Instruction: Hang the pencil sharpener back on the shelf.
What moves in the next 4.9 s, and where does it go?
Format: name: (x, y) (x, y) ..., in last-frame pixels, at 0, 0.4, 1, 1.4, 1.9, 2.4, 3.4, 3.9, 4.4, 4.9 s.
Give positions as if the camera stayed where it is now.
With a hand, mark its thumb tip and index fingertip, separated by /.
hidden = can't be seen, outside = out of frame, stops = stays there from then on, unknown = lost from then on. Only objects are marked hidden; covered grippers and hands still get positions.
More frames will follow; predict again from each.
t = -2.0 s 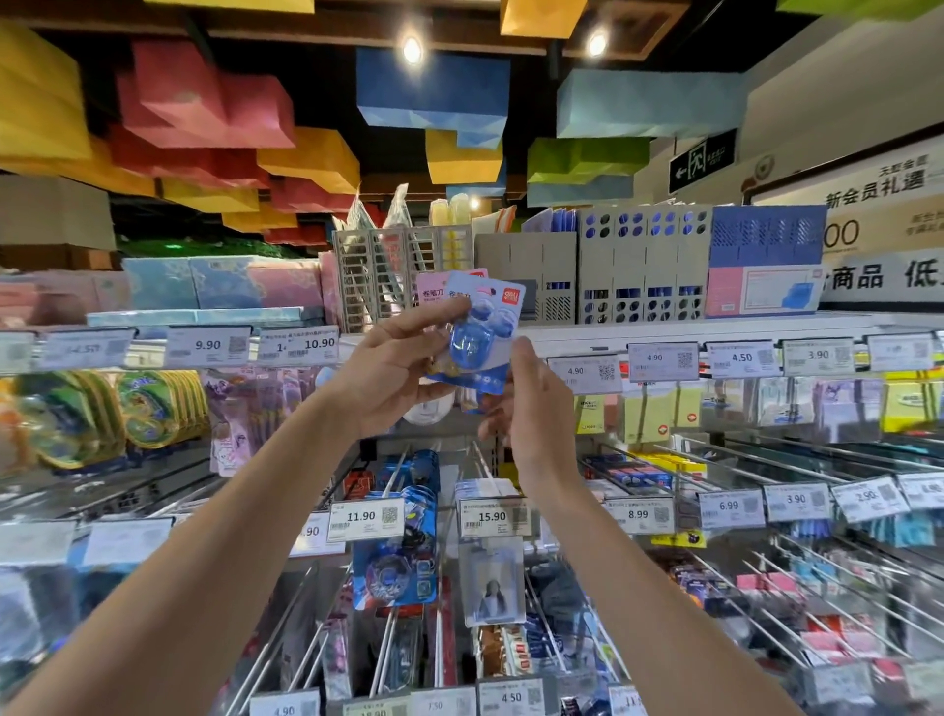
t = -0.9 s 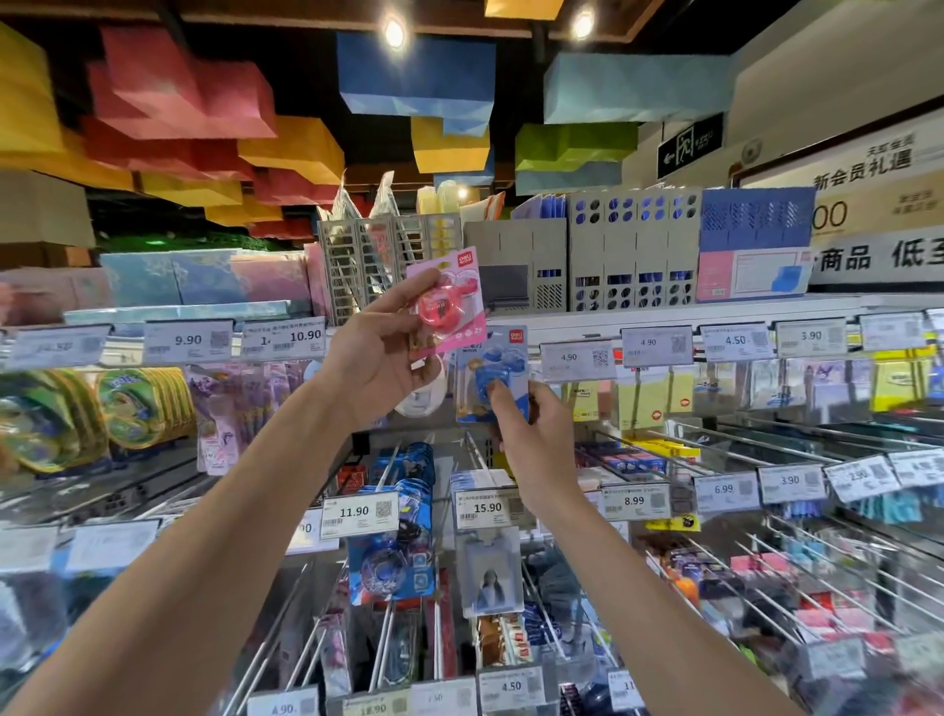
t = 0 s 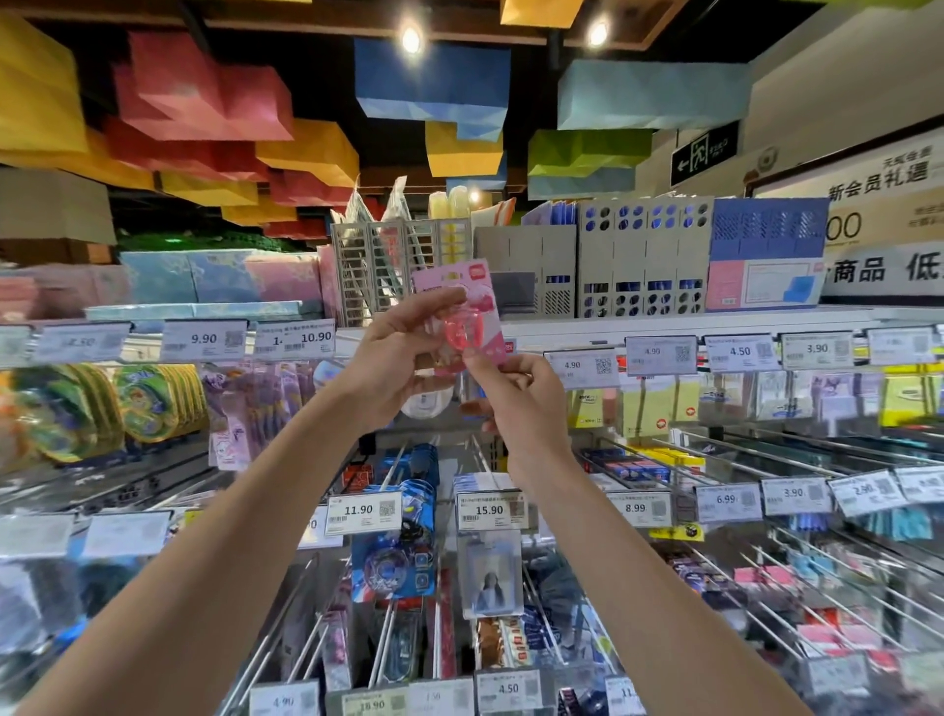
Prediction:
pink pencil sharpener pack: (460, 317) (477, 343) (510, 389) (497, 378) (494, 383) (480, 385) hidden hidden hidden hidden
3.90 flip-up price tag: (510, 292) (499, 291) (496, 292) (498, 290) (498, 292) (496, 327) hidden hidden hidden hidden
left hand: (442, 348)/(465, 299) (447, 344)/(472, 308) (439, 308)/(467, 303) (440, 304)/(475, 305) (446, 305)/(447, 267) (418, 448)/(432, 447) unknown
right hand: (466, 348)/(489, 365) (496, 378)/(488, 381) (529, 427)/(526, 430) (523, 406)/(515, 412) (511, 402)/(516, 417) (467, 469)/(474, 467) unknown

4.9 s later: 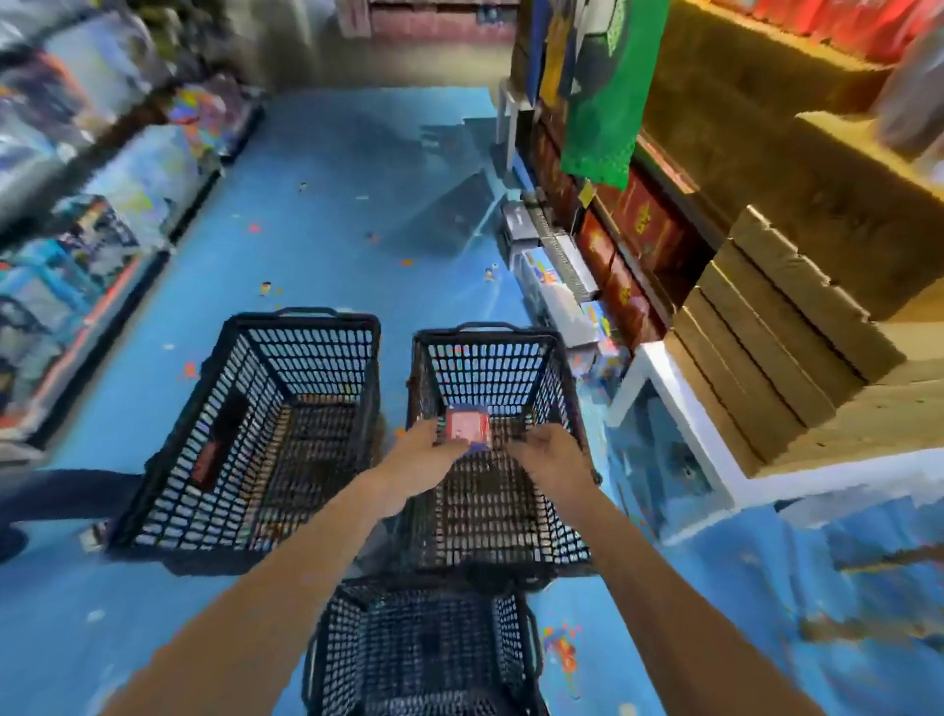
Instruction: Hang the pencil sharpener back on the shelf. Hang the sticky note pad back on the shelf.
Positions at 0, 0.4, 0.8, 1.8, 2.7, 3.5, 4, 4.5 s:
pink sticky note pad with red border: (468, 428) (468, 428) (469, 424) (483, 432) outside hidden hidden hidden
left hand: (469, 440)/(464, 429) (474, 431)/(474, 428) (464, 432)/(457, 430) (469, 441)/(476, 438) outside unknown
right hand: (502, 443)/(522, 441) (494, 438)/(500, 443) (485, 422)/(489, 432) (491, 429)/(488, 431) outside unknown

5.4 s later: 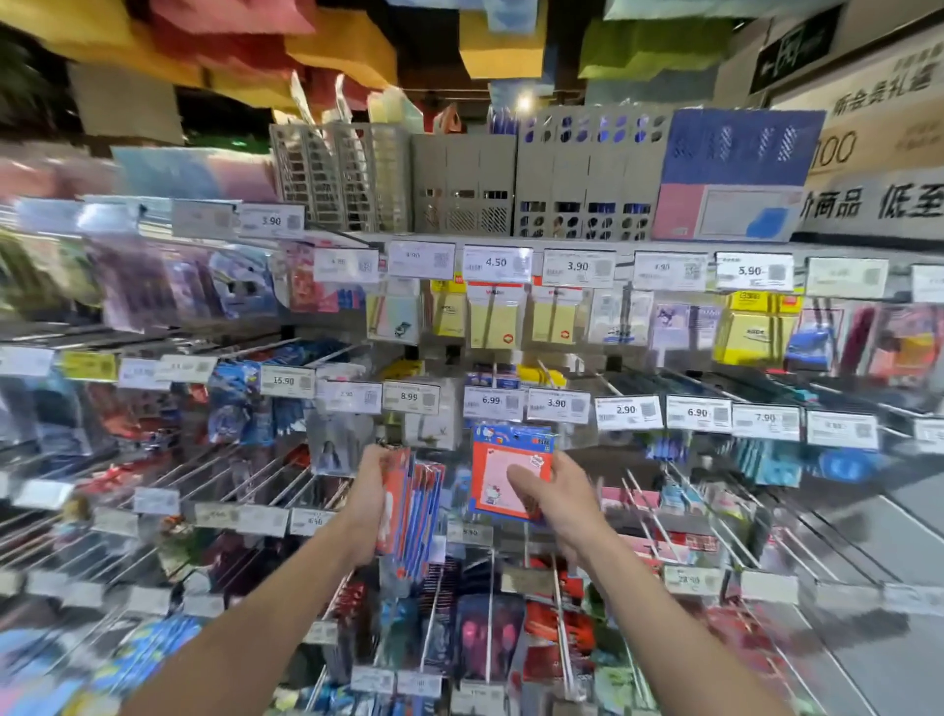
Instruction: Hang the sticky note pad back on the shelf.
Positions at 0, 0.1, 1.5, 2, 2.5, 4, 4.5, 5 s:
pink sticky note pad with red border: (510, 472) (496, 474) (472, 467) (460, 467) (468, 443) (475, 420) stops
red Hello Kitty sticky note pad: (394, 502) (410, 512) (403, 539) (400, 541) (415, 519) (454, 497) (450, 502) (480, 493)
6.99 flip-up price tag: (493, 403) (493, 403) (493, 403) (491, 403) (491, 376) (492, 381) (494, 404) (494, 404)
left hand: (391, 443)/(425, 485) (404, 444)/(445, 488) (464, 477)/(476, 470) (449, 478)/(464, 472) (458, 455)/(470, 455) (469, 444)/(460, 478) (433, 449)/(462, 490) (444, 493)/(459, 497)
right hand: (513, 478)/(517, 463) (496, 479)/(500, 461) (486, 435)/(486, 440) (509, 426)/(509, 392) (514, 373)/(516, 370) (514, 383)/(512, 372) (455, 487)/(482, 482) (502, 495)/(503, 475)

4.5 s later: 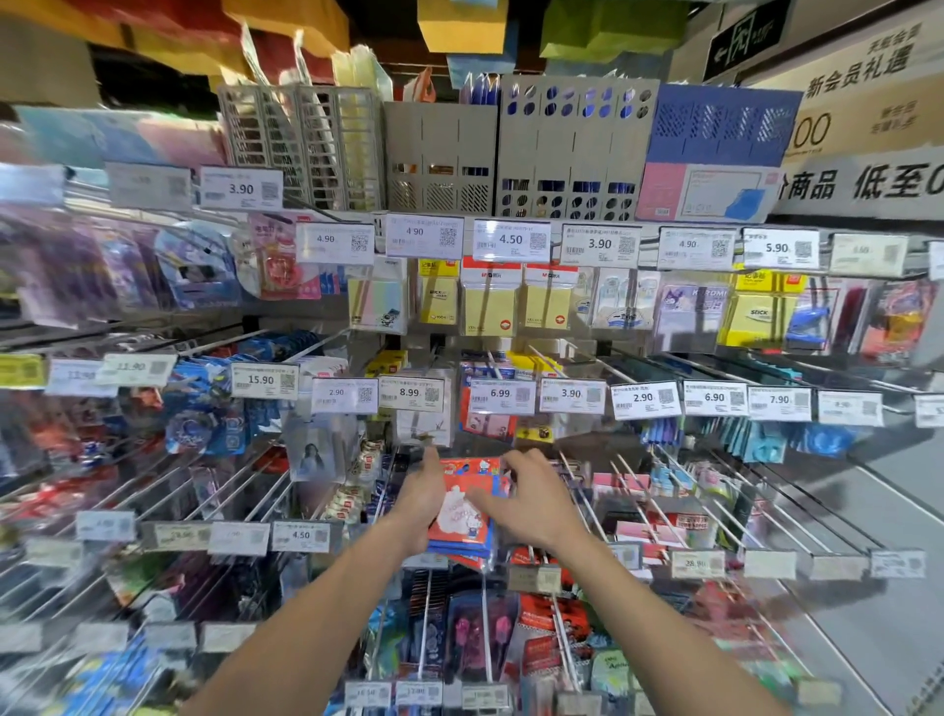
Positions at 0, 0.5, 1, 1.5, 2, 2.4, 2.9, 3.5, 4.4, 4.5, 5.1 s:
red Hello Kitty sticky note pad: (462, 506) (497, 495) (492, 488) (491, 509) (485, 493) (487, 468) (493, 432) (491, 425) stops
blue Hello Kitty sticky note pad: hidden (449, 513) (468, 555) (457, 575) (454, 563) (464, 533) (479, 500) (479, 484) (473, 516) (481, 519) (482, 524)
6.99 flip-up price tag: (501, 396) (501, 396) (501, 396) (501, 396) (501, 396) (497, 387) (498, 366) (498, 369) (500, 396) stops
left hand: (431, 448)/(464, 489) (449, 495)/(465, 498) (473, 473)/(486, 497) (481, 509)/(485, 508) (474, 500)/(480, 501) (477, 472)/(484, 472) (487, 445)/(490, 440) (483, 432)/(488, 434) (484, 507)/(465, 437) (488, 513)/(462, 443) (493, 514)/(482, 481)
right hand: (466, 490)/(493, 482) (515, 494)/(514, 473) (506, 487)/(502, 457) (502, 471)/(502, 482) (512, 437)/(520, 442) (515, 396)/(510, 380) (520, 359)/(521, 369) (520, 358)/(518, 371) (525, 430)/(521, 416) (520, 454)/(522, 445) (492, 489)/(503, 487)

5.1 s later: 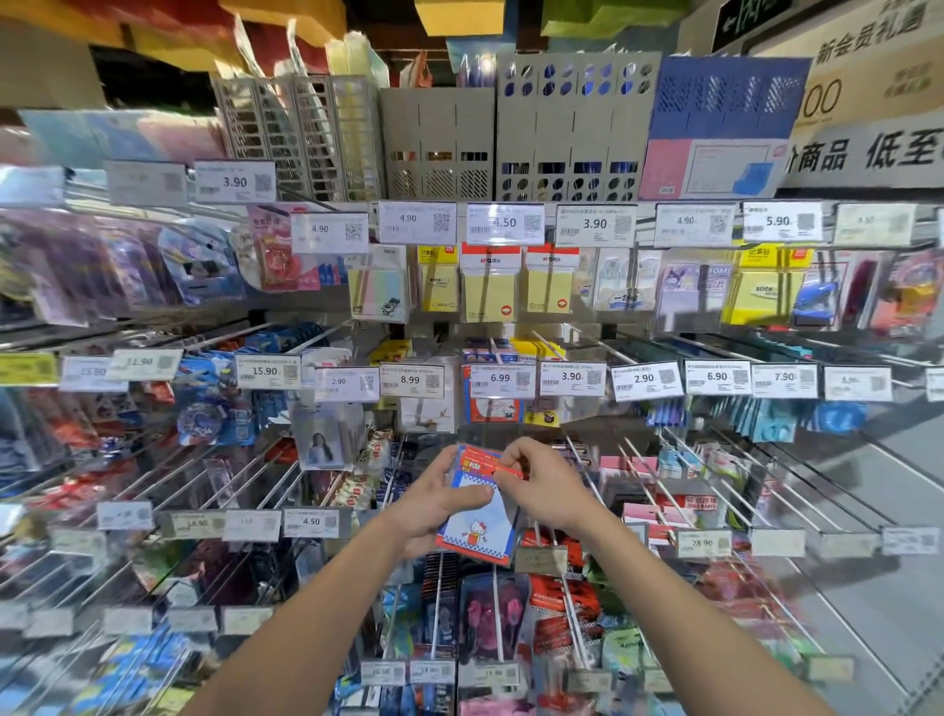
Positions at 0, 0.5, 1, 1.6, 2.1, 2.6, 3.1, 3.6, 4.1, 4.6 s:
blue Hello Kitty sticky note pad: (482, 506) (486, 496) (498, 475) (487, 456) (496, 427) (495, 412) (494, 403) stops
red Hello Kitty sticky note pad: hidden (439, 485) (454, 529) (465, 514) (479, 485) (479, 468) (479, 452) (467, 472) (495, 487) (491, 482)
6.99 flip-up price tag: (501, 381) (501, 381) (501, 381) (500, 381) (500, 352) (498, 352) (501, 356) (500, 373) (503, 381) (503, 381)
left hand: (496, 497)/(486, 466) (459, 458)/(466, 465) (461, 479)/(477, 497) (476, 461)/(484, 465) (487, 436)/(491, 436) (486, 419)/(491, 425) (487, 411)/(476, 425) (461, 472)/(446, 419) (495, 494)/(465, 409) (494, 484)/(481, 447)
right hand: (495, 473)/(505, 471) (508, 461)/(510, 453) (515, 437)/(514, 433) (527, 408)/(527, 371) (530, 341)/(529, 352) (532, 337)/(532, 355) (533, 339)/(532, 357) (530, 393)/(525, 382) (507, 457)/(505, 427) (496, 449)/(500, 440)

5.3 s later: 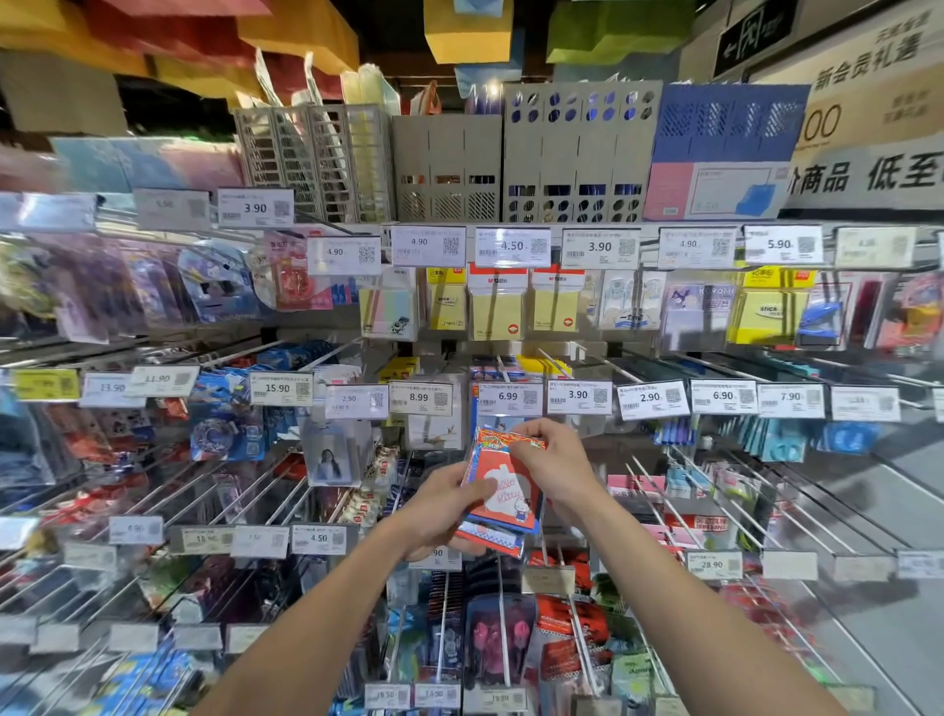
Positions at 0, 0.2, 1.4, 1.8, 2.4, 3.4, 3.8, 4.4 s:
red Hello Kitty sticky note pad: (504, 483) (490, 484) (498, 437) (499, 429) (501, 419) hidden hidden hidden
blue Hello Kitty sticky note pad: (488, 533) (479, 530) (493, 478) (495, 470) (474, 498) (502, 440) (501, 430) (502, 413)
6.99 flip-up price tag: (509, 399) (509, 399) (505, 372) (504, 372) (503, 373) (506, 374) (506, 376) (507, 392)
left hand: (495, 476)/(499, 484) (482, 483)/(485, 480) (490, 434)/(492, 429) (486, 427)/(488, 425) (460, 489)/(461, 442) (487, 419)/(491, 420) (483, 416)/(480, 411) (470, 453)/(465, 460)
right hand: (514, 446)/(513, 444) (518, 436)/(530, 435) (533, 362)/(535, 365) (527, 359)/(536, 366) (530, 364)/(534, 371) (533, 367)/(536, 380) (533, 367)/(533, 379) (531, 405)/(536, 405)

